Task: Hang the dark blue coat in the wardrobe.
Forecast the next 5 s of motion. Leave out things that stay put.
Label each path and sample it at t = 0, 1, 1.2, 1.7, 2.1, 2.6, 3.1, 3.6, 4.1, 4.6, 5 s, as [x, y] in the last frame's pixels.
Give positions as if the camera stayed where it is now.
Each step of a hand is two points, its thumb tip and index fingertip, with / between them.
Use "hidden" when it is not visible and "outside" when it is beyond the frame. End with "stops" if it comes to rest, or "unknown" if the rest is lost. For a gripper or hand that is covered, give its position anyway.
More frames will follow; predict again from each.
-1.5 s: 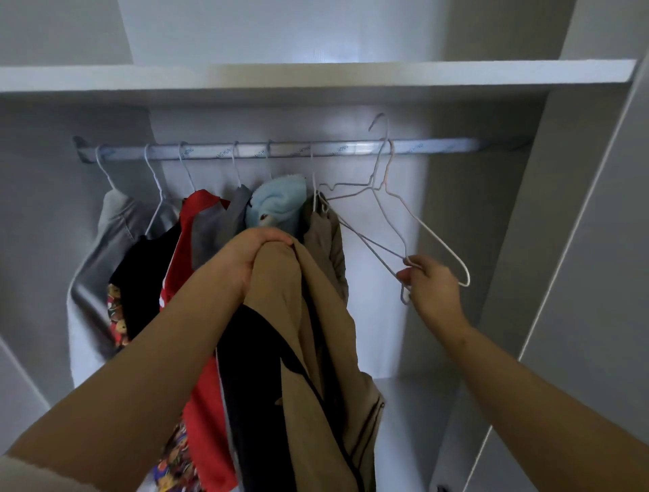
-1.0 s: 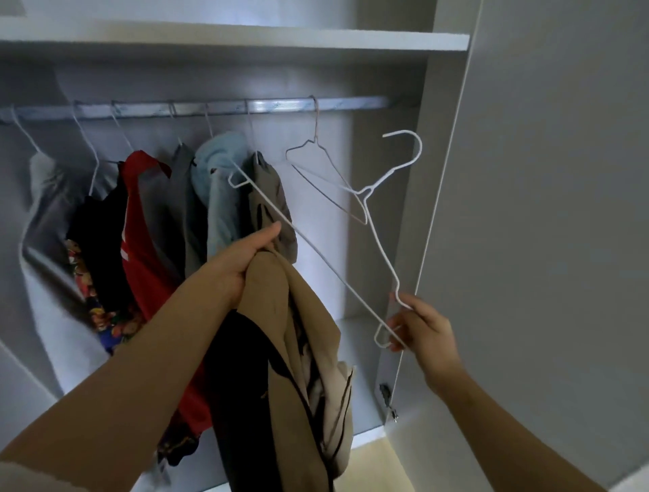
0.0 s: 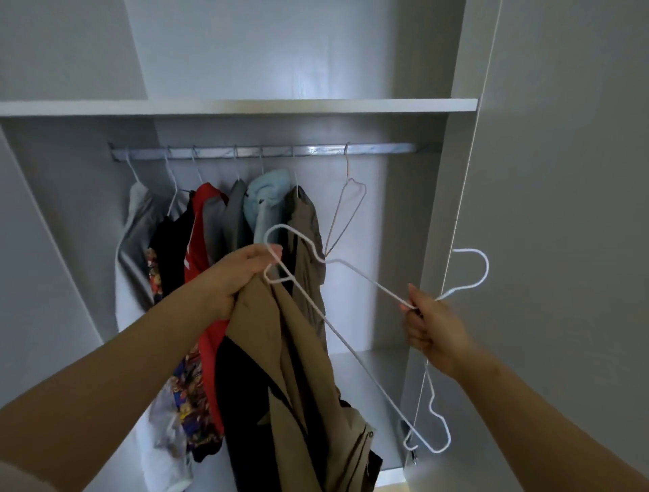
tan and dark blue coat: [284, 396] [282, 395] [291, 390] [279, 350] [239, 345] [222, 352] [245, 377] [280, 371] [292, 373] [310, 378] [331, 365]
white wire hanger: [380, 330] [360, 336] [367, 332] [348, 233] [318, 215] [294, 236] [268, 307] [302, 266] [309, 291] [317, 295] [325, 269]
left hand: [281, 253]/[288, 252] [296, 296]/[300, 267] [315, 287]/[307, 282] [294, 206]/[285, 206] [252, 182]/[233, 181] [229, 191]/[218, 187] [216, 269]/[194, 266] [257, 258]/[246, 254] [251, 264]/[252, 264] [267, 332]/[271, 339] [293, 278]/[286, 286]
right hand: [407, 286]/[406, 311] [351, 289]/[346, 308] [353, 273]/[348, 293] [350, 312]/[357, 300] [308, 342]/[310, 318] [306, 360]/[298, 347] [363, 300]/[355, 305] [316, 254]/[306, 273] [335, 288]/[344, 291] [338, 292]/[357, 287] [345, 270]/[373, 284]

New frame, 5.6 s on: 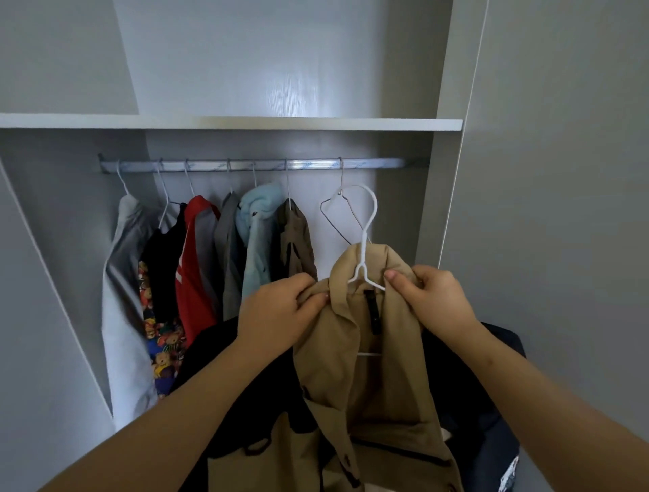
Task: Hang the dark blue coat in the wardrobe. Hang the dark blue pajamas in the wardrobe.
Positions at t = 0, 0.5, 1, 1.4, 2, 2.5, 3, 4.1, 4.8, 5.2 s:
tan and dark blue coat: [355, 385] [435, 421] [443, 394] [355, 313] [319, 239] [318, 246] [315, 250] [313, 287] hidden hidden
white wire hanger: [365, 289] [427, 338] [416, 314] [349, 248] [323, 186] [308, 187] [308, 172] [308, 172] hidden hidden
left hand: [324, 288]/[308, 304] [363, 311]/[365, 312] [348, 296]/[353, 299] [300, 248]/[308, 247] [294, 220]/[297, 215] [285, 229]/[289, 218] [294, 227]/[296, 216] [439, 336]/[445, 334] unknown
right hand: [386, 269]/[413, 296] [456, 325]/[467, 342] [432, 327]/[435, 334] [369, 277]/[363, 274] [336, 211]/[331, 206] [316, 204]/[315, 205] [316, 228]/[321, 216] [474, 372]/[479, 364] unknown

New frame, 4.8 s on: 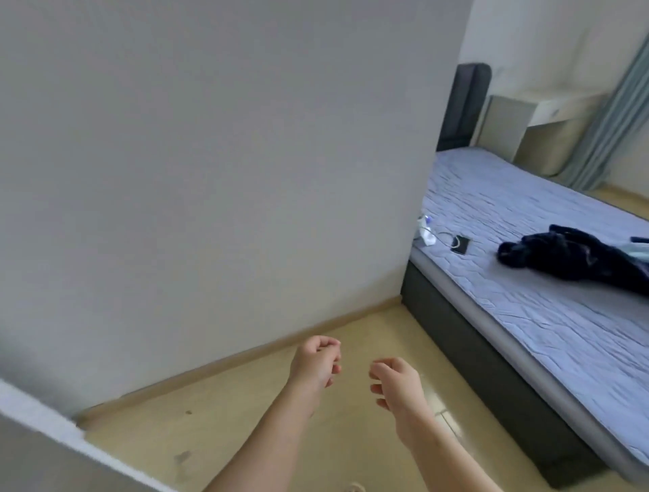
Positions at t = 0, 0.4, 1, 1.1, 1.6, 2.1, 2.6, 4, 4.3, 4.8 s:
dark blue velvet pajama top: [573, 259] [573, 259] [573, 259] [573, 259] [573, 259] [573, 259] [573, 259] [640, 280] outside outside
left hand: [334, 349]/[340, 346] [422, 290]/[430, 288] [561, 285]/[570, 286] [585, 282]/[594, 284] [616, 262]/[625, 261] [627, 246]/[637, 247] [643, 263]/outside outside outside outside
right hand: [372, 366]/[368, 364] [466, 327]/[461, 325] [604, 323]/[600, 321] [639, 324]/[636, 323] outside outside outside outside outside outside

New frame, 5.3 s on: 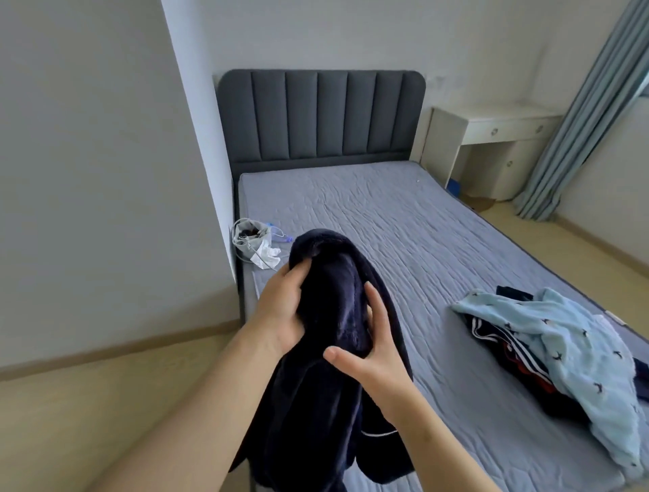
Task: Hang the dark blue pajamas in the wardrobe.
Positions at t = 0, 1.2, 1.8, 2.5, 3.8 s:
dark blue velvet pajama top: [324, 365] [333, 342] [334, 334] [233, 415] outside
left hand: [315, 255]/[331, 252] [299, 243]/[306, 236] [238, 233]/[240, 221] [11, 402]/[20, 370] unknown
right hand: [319, 355]/[353, 283] [377, 262]/[383, 274] [409, 235]/[416, 241] [247, 311]/[249, 311] unknown

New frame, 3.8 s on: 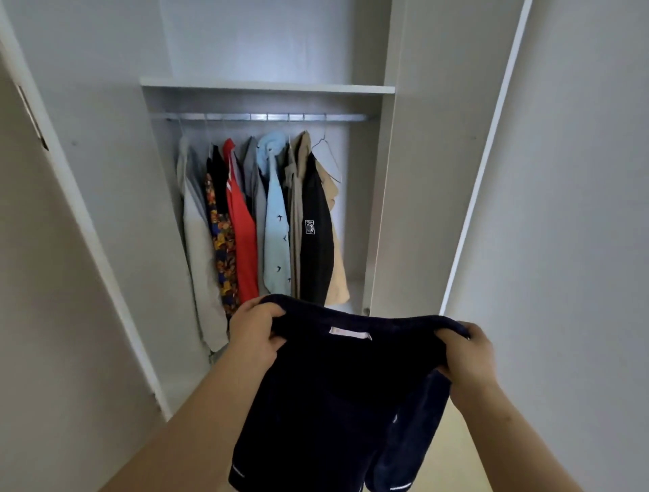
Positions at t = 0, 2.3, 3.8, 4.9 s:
pink wire hanger: [326, 157] [324, 144] [343, 216] [361, 207]
dark blue velvet pajama top: [340, 396] [303, 184] [290, 279] [319, 248]
left hand: [284, 313]/[280, 296] [286, 156]/[282, 156] [277, 211]/[276, 208] [335, 192]/[329, 192]
right hand: [439, 333]/[439, 323] [331, 153]/[329, 156] [366, 249]/[378, 261] [365, 191]/[370, 184]

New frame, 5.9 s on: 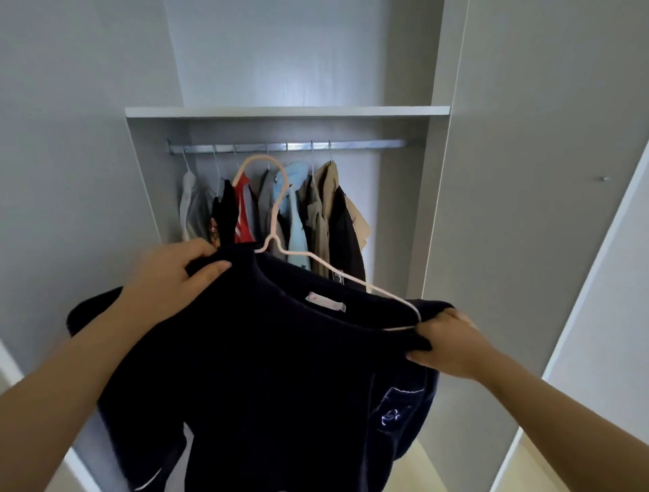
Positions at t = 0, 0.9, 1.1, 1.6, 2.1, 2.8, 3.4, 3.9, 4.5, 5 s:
pink wire hanger: [294, 269] [366, 284] [383, 278] [355, 267] [384, 281] [453, 319] [450, 274] [409, 208] [382, 160] [360, 172]
dark blue velvet pajama top: [279, 380] [320, 394] [325, 392] [340, 398] [356, 409] [443, 437] [464, 359] [400, 257] [390, 205] [370, 217]
left hand: [224, 265]/[217, 268] [310, 289]/[300, 290] [248, 295]/[250, 290] [303, 276]/[279, 303] [330, 281]/[308, 305] [354, 285]/[353, 277] [362, 242]/[361, 235] [347, 196]/[345, 188] stops
right hand: [402, 346]/[410, 334] [389, 292]/[388, 289] [416, 289]/[415, 285] [412, 287]/[411, 286] [388, 279]/[419, 302] [452, 312]/[452, 323] [451, 276]/[449, 271] [408, 211]/[409, 208] [382, 160]/[379, 156] [357, 172]/[357, 168]

